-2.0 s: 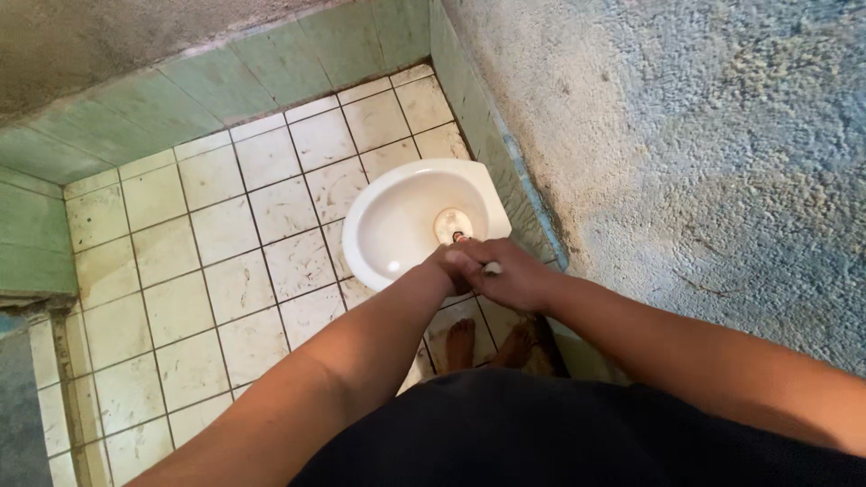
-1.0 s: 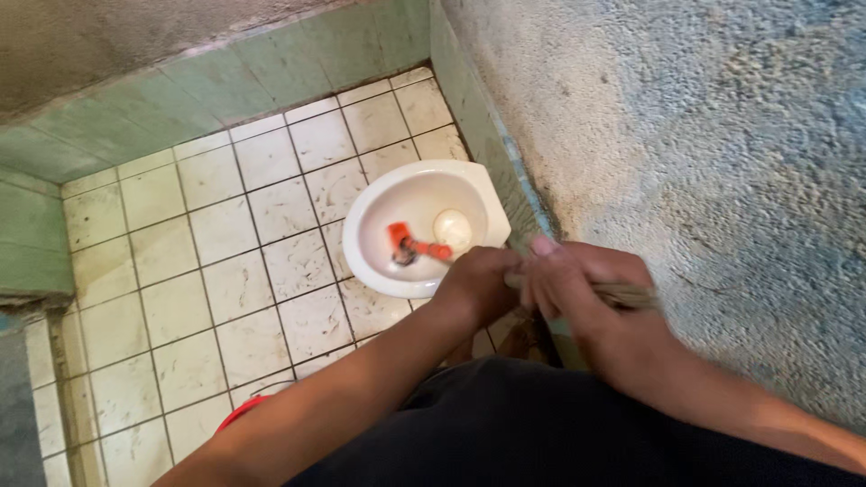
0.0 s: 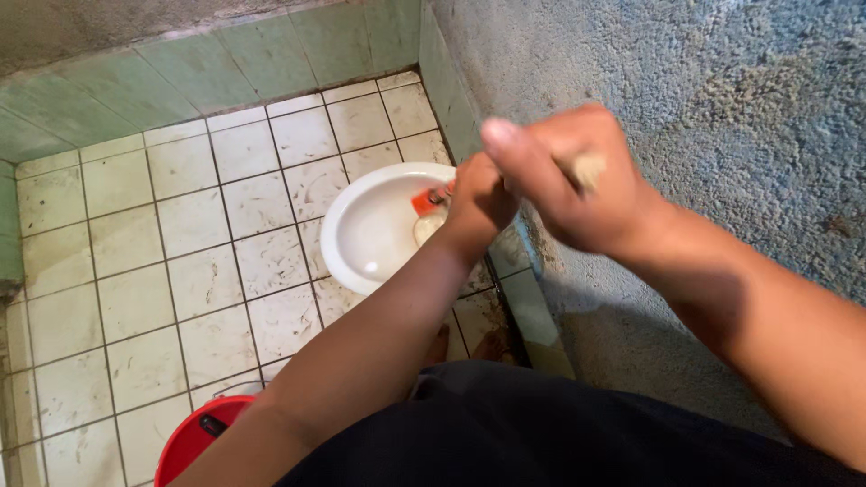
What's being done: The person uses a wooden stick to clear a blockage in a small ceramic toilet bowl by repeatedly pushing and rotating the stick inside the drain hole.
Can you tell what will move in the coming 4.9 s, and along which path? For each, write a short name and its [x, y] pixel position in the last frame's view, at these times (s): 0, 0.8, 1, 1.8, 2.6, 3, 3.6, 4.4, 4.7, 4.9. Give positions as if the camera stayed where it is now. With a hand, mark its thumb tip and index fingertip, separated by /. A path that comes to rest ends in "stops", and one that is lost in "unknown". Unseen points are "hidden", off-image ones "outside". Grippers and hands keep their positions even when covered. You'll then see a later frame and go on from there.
wooden stick with orange brush head: [452, 191] [463, 251] [446, 262] [431, 256] [457, 256] [433, 258] [453, 245] [442, 258] [439, 259] [417, 258]
left hand: [521, 169]/[516, 174] [527, 264]/[514, 264] [530, 252]/[520, 258] [499, 257]/[485, 275] [497, 296]/[494, 290] [501, 290]/[491, 297] [504, 273]/[507, 283] [517, 272]/[507, 274] [510, 266]/[502, 272] [500, 266]/[491, 274]
right hand: [501, 141]/[529, 202] [539, 188]/[546, 248] [647, 100]/[655, 183] [582, 200]/[584, 278] [475, 264]/[476, 288] [557, 252]/[570, 319] [488, 270]/[500, 307] [561, 194]/[580, 272] [531, 196]/[531, 264] [577, 174]/[585, 269]

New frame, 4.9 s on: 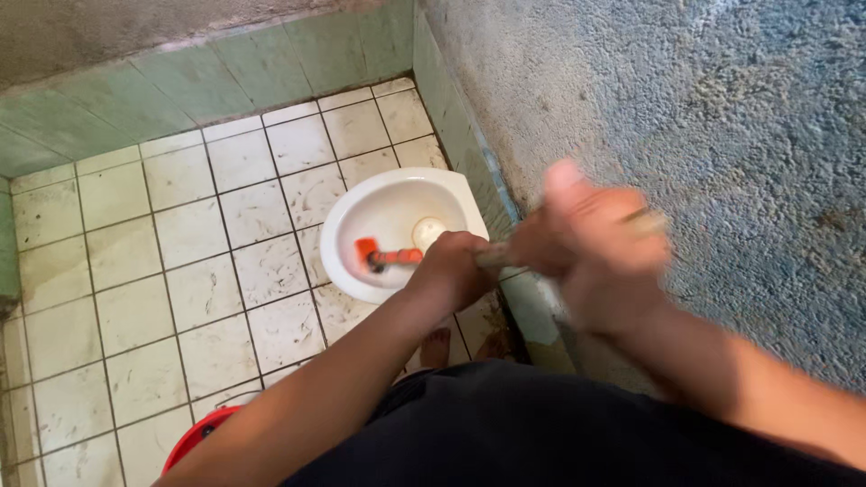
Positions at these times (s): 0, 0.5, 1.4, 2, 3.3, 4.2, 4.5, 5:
wooden stick with orange brush head: [421, 257] [454, 259] [444, 255] [434, 261] [417, 241] [419, 179] [448, 228] [426, 259]
left hand: [502, 265]/[492, 273] [493, 299]/[480, 302] [501, 281]/[509, 271] [525, 258]/[510, 266] [470, 273]/[476, 270] [505, 201]/[495, 207] [503, 264]/[488, 270] [524, 247]/[509, 264]
right hand: [575, 171]/[585, 263] [452, 292]/[457, 305] [435, 278]/[440, 285] [536, 171]/[574, 248] [419, 247]/[426, 270] [450, 210]/[488, 235] [465, 287]/[487, 287] [529, 151]/[560, 248]

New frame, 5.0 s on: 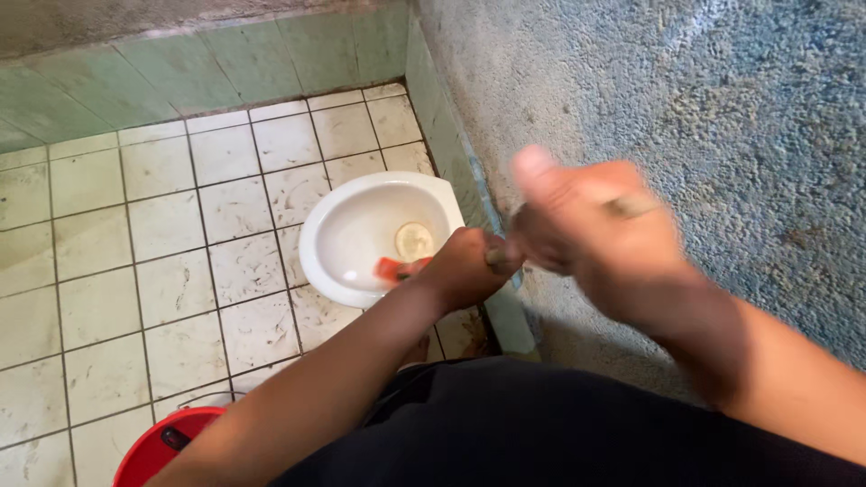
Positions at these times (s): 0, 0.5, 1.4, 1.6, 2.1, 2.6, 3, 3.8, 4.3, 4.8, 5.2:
wooden stick with orange brush head: [424, 266] [405, 269] [391, 247] [366, 252] [418, 252] [405, 258] [406, 248] [417, 245] [393, 247] [377, 250] [387, 264]
left hand: [519, 260]/[502, 275] [493, 276]/[482, 289] [473, 254]/[460, 271] [458, 256]/[437, 271] [480, 283]/[493, 269] [488, 266]/[479, 271] [483, 272]/[474, 277] [473, 277]/[473, 275] [458, 285]/[453, 286] [442, 263]/[438, 272] [465, 274]/[462, 284]
right hand: [536, 171]/[559, 266] [505, 256]/[505, 302] [592, 142]/[623, 250] [617, 93]/[617, 216] [411, 263]/[424, 285] [483, 192]/[469, 245] [441, 265]/[452, 307] [447, 244]/[447, 275] [436, 264]/[459, 319] [432, 238]/[441, 279] [455, 214]/[482, 295]

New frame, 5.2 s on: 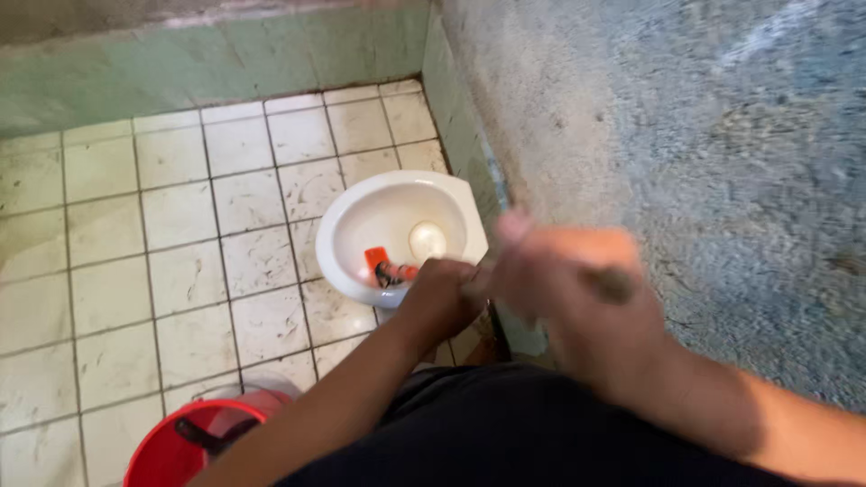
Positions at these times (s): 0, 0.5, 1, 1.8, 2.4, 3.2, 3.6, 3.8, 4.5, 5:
wooden stick with orange brush head: [414, 275] [451, 255] [429, 260] [435, 249] [419, 218] [462, 256] [446, 260] [450, 257] [448, 270] [469, 256]
left hand: [484, 284]/[480, 294] [477, 280]/[477, 272] [505, 255]/[495, 267] [500, 240]/[500, 228] [495, 214]/[486, 201] [556, 245]/[553, 238] [510, 272]/[506, 272] [538, 244]/[530, 249] [515, 260]/[517, 252] [533, 301]/[527, 296]
right hand: [509, 234]/[531, 317] [464, 257]/[464, 280] [554, 130]/[587, 232] [465, 226]/[469, 248] [449, 227]/[472, 258] [544, 171]/[588, 235] [478, 231]/[484, 277] [556, 127]/[577, 217] [501, 179]/[512, 246] [488, 273]/[492, 309]

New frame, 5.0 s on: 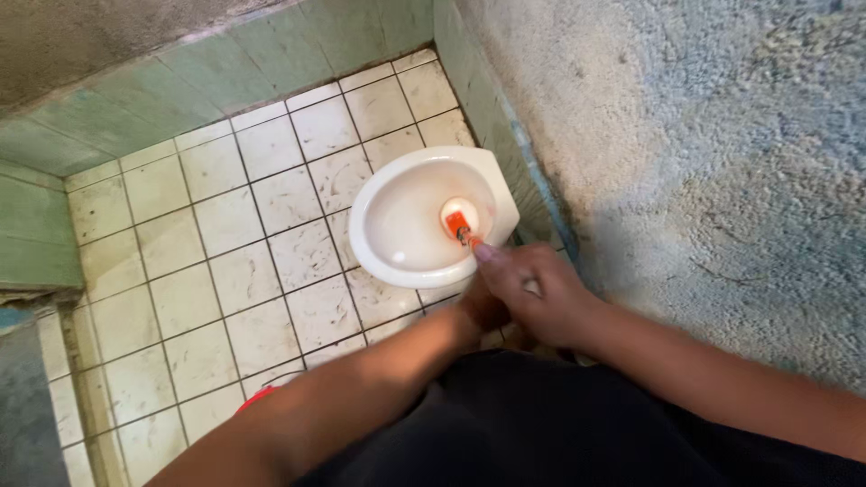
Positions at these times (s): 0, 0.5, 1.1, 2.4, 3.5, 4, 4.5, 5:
wooden stick with orange brush head: [474, 242] [490, 252] [480, 259] [449, 223] [468, 225] [487, 249] stops
left hand: [551, 275]/[544, 271] [571, 276]/[568, 269] [533, 289]/[533, 279] [531, 240]/[530, 226] [546, 279]/[547, 264] [581, 287]/[582, 272] [553, 299]/[555, 286] [576, 281]/[579, 277]
right hand: [487, 258]/[501, 294] [524, 243]/[542, 289] [479, 283]/[472, 294] [406, 218]/[445, 251] [428, 260]/[480, 293] [568, 256]/[564, 276] [584, 268]/[581, 261] [590, 239]/[583, 279]

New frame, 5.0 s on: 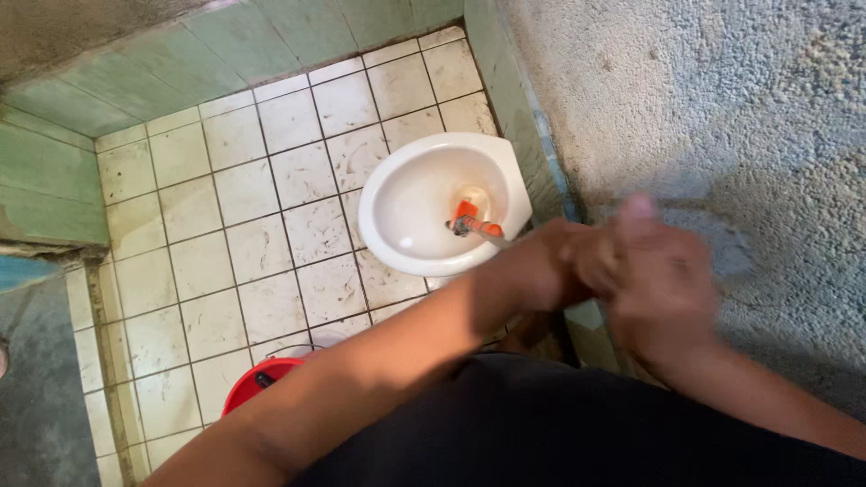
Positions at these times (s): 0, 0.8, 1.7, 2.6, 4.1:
wooden stick with orange brush head: [497, 239] [490, 229] [484, 227] [442, 278] [463, 182]
left hand: [593, 281]/[598, 276] [555, 259]/[561, 250] [540, 252]/[546, 241] [551, 303]/[555, 326] [541, 75]/[531, 116]
right hand: [609, 245]/[597, 287] [527, 235]/[531, 268] [514, 227]/[513, 252] [588, 307]/[590, 382] outside/[603, 67]

